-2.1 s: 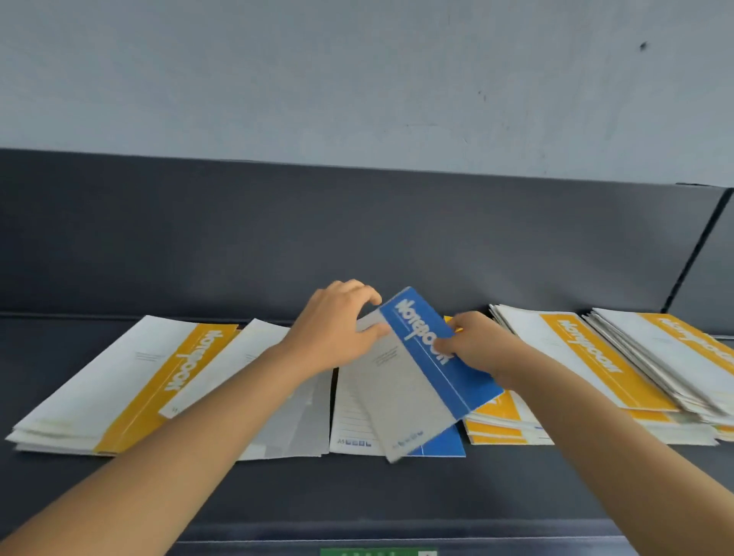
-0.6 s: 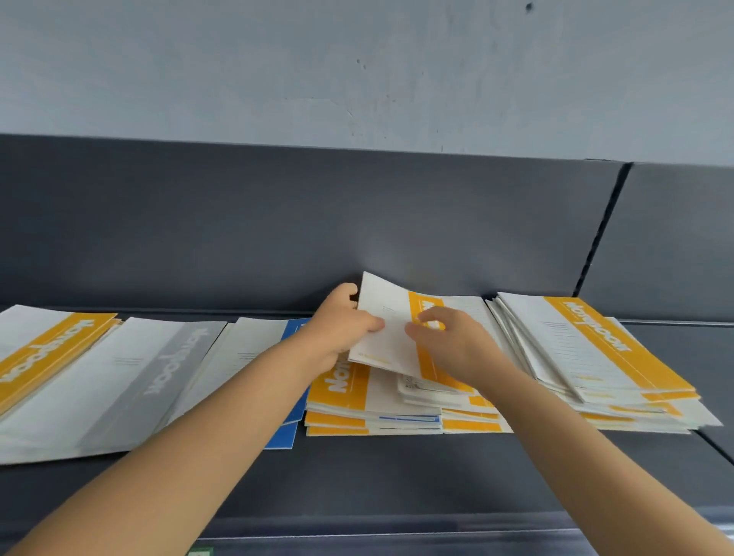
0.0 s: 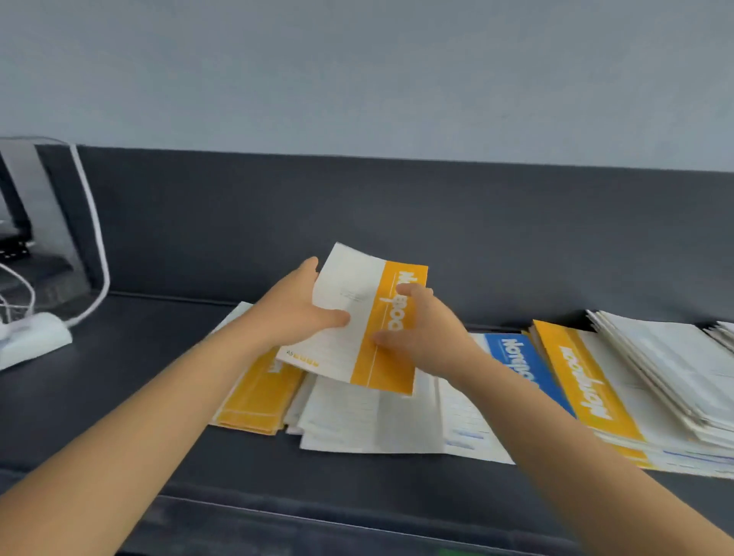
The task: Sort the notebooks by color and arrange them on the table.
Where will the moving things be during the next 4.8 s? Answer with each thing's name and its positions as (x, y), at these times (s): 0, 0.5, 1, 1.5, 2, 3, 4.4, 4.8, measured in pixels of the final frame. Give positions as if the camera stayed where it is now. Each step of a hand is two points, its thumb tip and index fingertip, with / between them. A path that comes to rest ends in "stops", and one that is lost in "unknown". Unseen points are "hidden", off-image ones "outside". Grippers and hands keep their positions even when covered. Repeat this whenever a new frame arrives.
yellow and white notebook: (358, 319) (257, 358) (258, 347) stops
gray and white notebook: (677, 361) (677, 361) (677, 361) (626, 362) (534, 340) (397, 378) (366, 372) (366, 372)
yellow and white notebook: hidden hidden hidden hidden (680, 373) (680, 373) (698, 369) (629, 342)
left hand: (352, 313)/(338, 273) (256, 347)/(250, 315) (462, 307)/(441, 258) (675, 350)/(626, 328) (544, 319)/(550, 298) (354, 343)/(354, 299) (688, 357)/(625, 327) (576, 316)/(583, 292)
right hand: (370, 328)/(396, 279) (254, 351)/(290, 327) (474, 328)/(504, 326) (715, 365)/(695, 372) (606, 321)/(623, 281) (417, 348)/(433, 330) (710, 369)/(705, 396) (643, 333)/(639, 308)

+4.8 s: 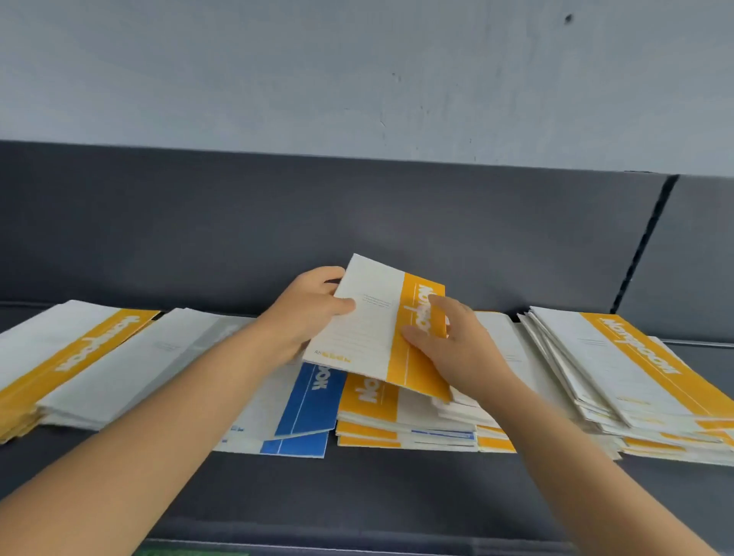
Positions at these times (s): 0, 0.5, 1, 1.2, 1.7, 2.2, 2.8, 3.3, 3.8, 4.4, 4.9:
yellow and white notebook: (384, 327) (95, 330) outside outside outside stops
gray and white notebook: (499, 350) (499, 350) (499, 350) (499, 350) (499, 350) (462, 355) (293, 394) (223, 335) (190, 372) (154, 376) (154, 376)
yellow and white notebook: hidden hidden hidden hidden hidden hidden (474, 356) (474, 356) (474, 356) (474, 356) (440, 337)
left hand: (353, 305)/(363, 280) (120, 322)/(129, 292) (33, 349)/(31, 335) (51, 341)/(67, 322) (272, 338)/(249, 318) (459, 343)/(432, 316) (250, 330)/(276, 307) (128, 304)/(153, 284) (174, 332)/(183, 320) (374, 332)/(362, 305) (410, 324)/(413, 301)
right hand: (404, 318)/(420, 294) (147, 331)/(185, 290) (46, 353)/(83, 331) (48, 343)/(83, 321) (305, 344)/(334, 326) (472, 341)/(478, 380) (249, 326)/(273, 263) (223, 308)/(225, 317) (215, 339)/(238, 313) (431, 328)/(458, 330) (446, 327)/(446, 334)

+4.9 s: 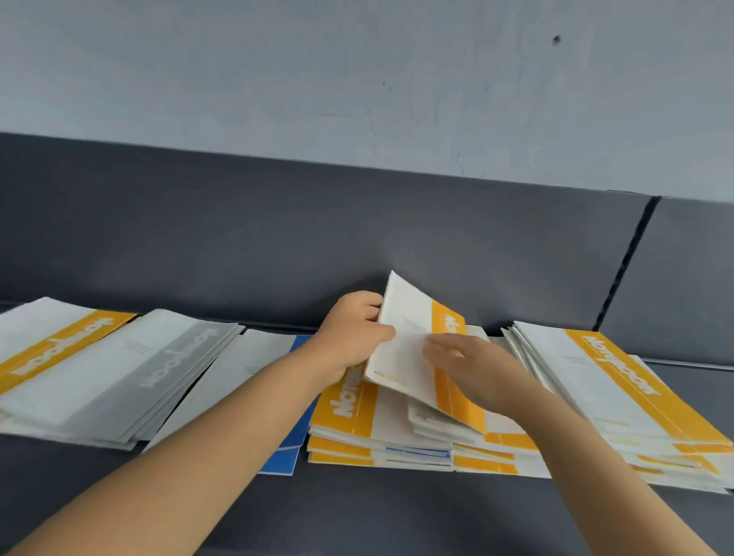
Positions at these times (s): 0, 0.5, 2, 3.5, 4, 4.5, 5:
yellow and white notebook: (422, 350) (217, 322) (23, 354) stops
gray and white notebook: hidden (413, 377) (438, 371) (99, 326) (98, 358) (110, 375) (110, 375)
left hand: (390, 336)/(395, 312) (176, 328)/(179, 300) (412, 356)/(395, 344) (107, 299)/(134, 283) (144, 309)/(149, 289) (187, 322)/(202, 296) (419, 351)/(398, 329)
right hand: (427, 340)/(427, 347) (202, 331)/(254, 279) (442, 353)/(447, 380) (184, 278)/(210, 309) (179, 343)/(207, 288) (237, 346)/(266, 324) (435, 363)/(432, 377)

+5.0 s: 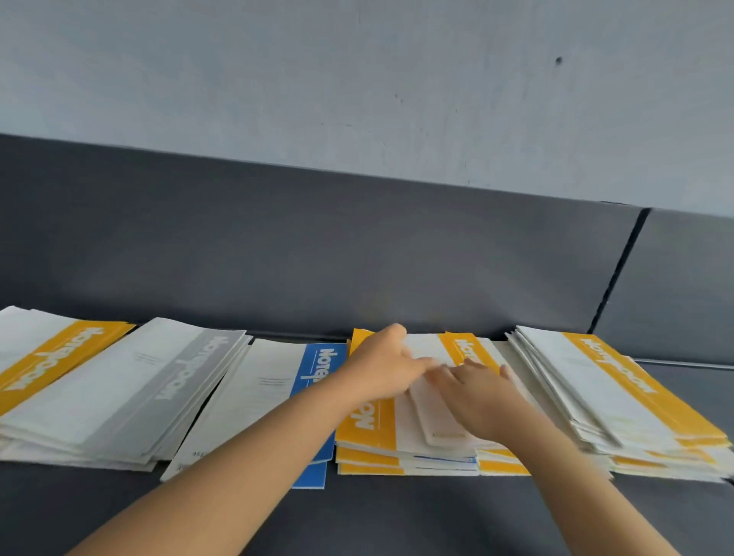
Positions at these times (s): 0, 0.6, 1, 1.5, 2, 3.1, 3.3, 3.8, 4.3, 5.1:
yellow and white notebook: (459, 384) (442, 371) (319, 321) outside outside stops
gray and white notebook: hidden hidden (446, 390) (446, 390) (446, 390) (302, 329) (233, 380) (164, 383) (161, 391) (139, 389)
yellow and white notebook: (390, 413) (390, 413) (390, 413) (390, 413) (390, 413) (390, 413) (390, 413) (390, 413) (390, 413) (403, 393)
left hand: (440, 358)/(414, 337) (409, 356)/(408, 349) (287, 293)/(291, 280) outside/(6, 309) (122, 315)/(127, 306) (255, 331)/(280, 307) (196, 313)/(213, 300) (136, 281)/(144, 302) (174, 356)/(194, 326) (396, 366)/(374, 355)
right hand: (454, 369)/(449, 383) (438, 338)/(435, 356) (333, 313)/(362, 288) outside/(48, 323) (165, 344)/(205, 320) (348, 311)/(357, 260) (193, 320)/(224, 311) (162, 332)/(174, 320) (152, 375)/(189, 346) (430, 355)/(445, 368)

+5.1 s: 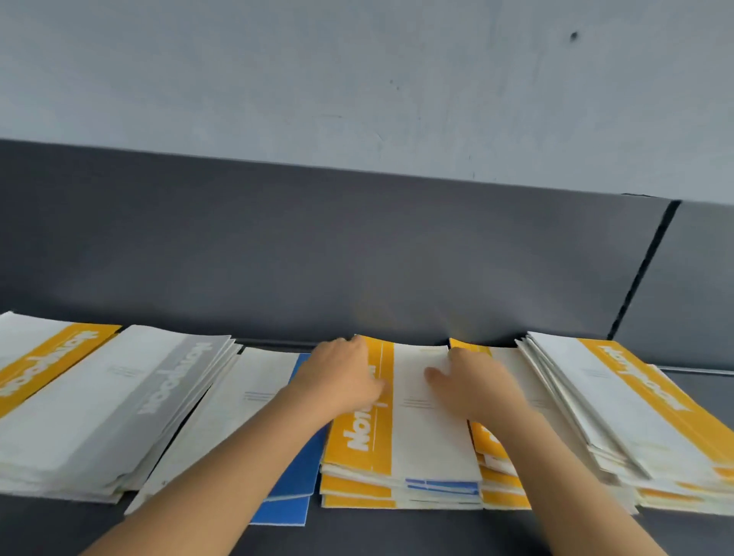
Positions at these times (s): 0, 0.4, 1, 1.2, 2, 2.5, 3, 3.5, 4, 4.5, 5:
yellow and white notebook: (401, 407) (400, 384) (307, 347) (198, 339) (48, 376) (23, 371) stops
blue and white notebook: hidden (385, 433) (385, 433) (385, 433) (385, 433) (385, 433) (385, 433) (405, 409) (342, 377) (249, 412) (238, 428)
yellow and white notebook: hidden hidden hidden hidden hidden hidden hidden hidden (417, 426) (417, 426) (412, 397)
left hand: (392, 379)/(370, 366) (380, 350)/(373, 303) (246, 333)/(269, 300) (133, 316)/(168, 288) (3, 320)/(2, 298) (122, 312)/(126, 291) (403, 395)/(367, 371) (381, 373)/(372, 331) (320, 307)/(318, 279) (279, 422)/(267, 370) (342, 335)/(333, 349)
right hand: (431, 366)/(448, 379) (418, 346)/(436, 347) (323, 315)/(360, 259) (153, 334)/(205, 247) (24, 334)/(83, 301) (176, 319)/(219, 313) (397, 368)/(448, 369) (399, 372)/(453, 346) (402, 328)/(422, 322) (323, 420)/(373, 371) (389, 371)/(399, 393)

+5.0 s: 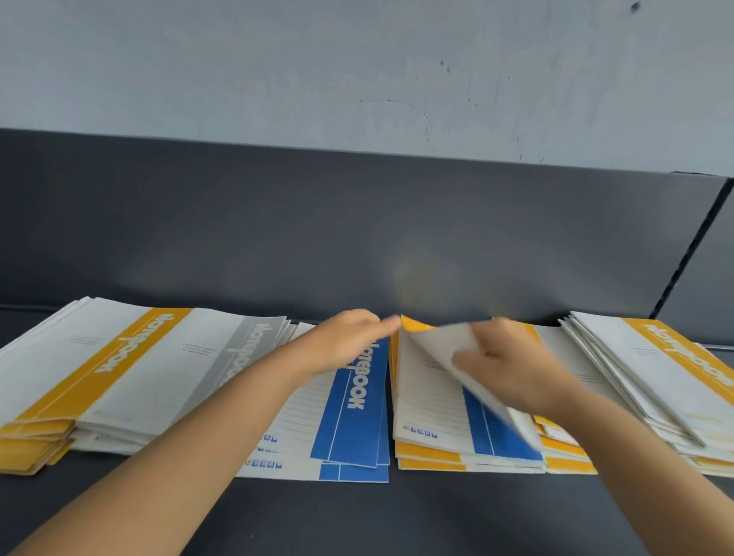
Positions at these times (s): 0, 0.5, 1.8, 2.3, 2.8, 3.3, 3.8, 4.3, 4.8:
yellow and white notebook: (470, 373) (306, 291) (81, 355) stops
blue and white notebook: (453, 413) (453, 413) (453, 413) (454, 390) (365, 356) (306, 400) (315, 439) stops
yellow and white notebook: hidden hidden hidden hidden (458, 397) (458, 397) (464, 413) (397, 364) (289, 395)
left hand: (404, 315)/(389, 328) (254, 298)/(271, 298) (333, 355)/(329, 316) (436, 377)/(403, 337) (355, 324)/(339, 274) (342, 398)/(326, 355) (417, 395)/(405, 384) (376, 312)/(390, 307) (212, 337)/(239, 309)
right hand: (453, 349)/(468, 368) (370, 257)/(357, 239) (382, 333)/(395, 322) (463, 336)/(462, 350) (422, 349)/(430, 322) (384, 388)/(418, 347) (440, 374)/(445, 358) (419, 349)/(443, 279) (236, 327)/(250, 337)

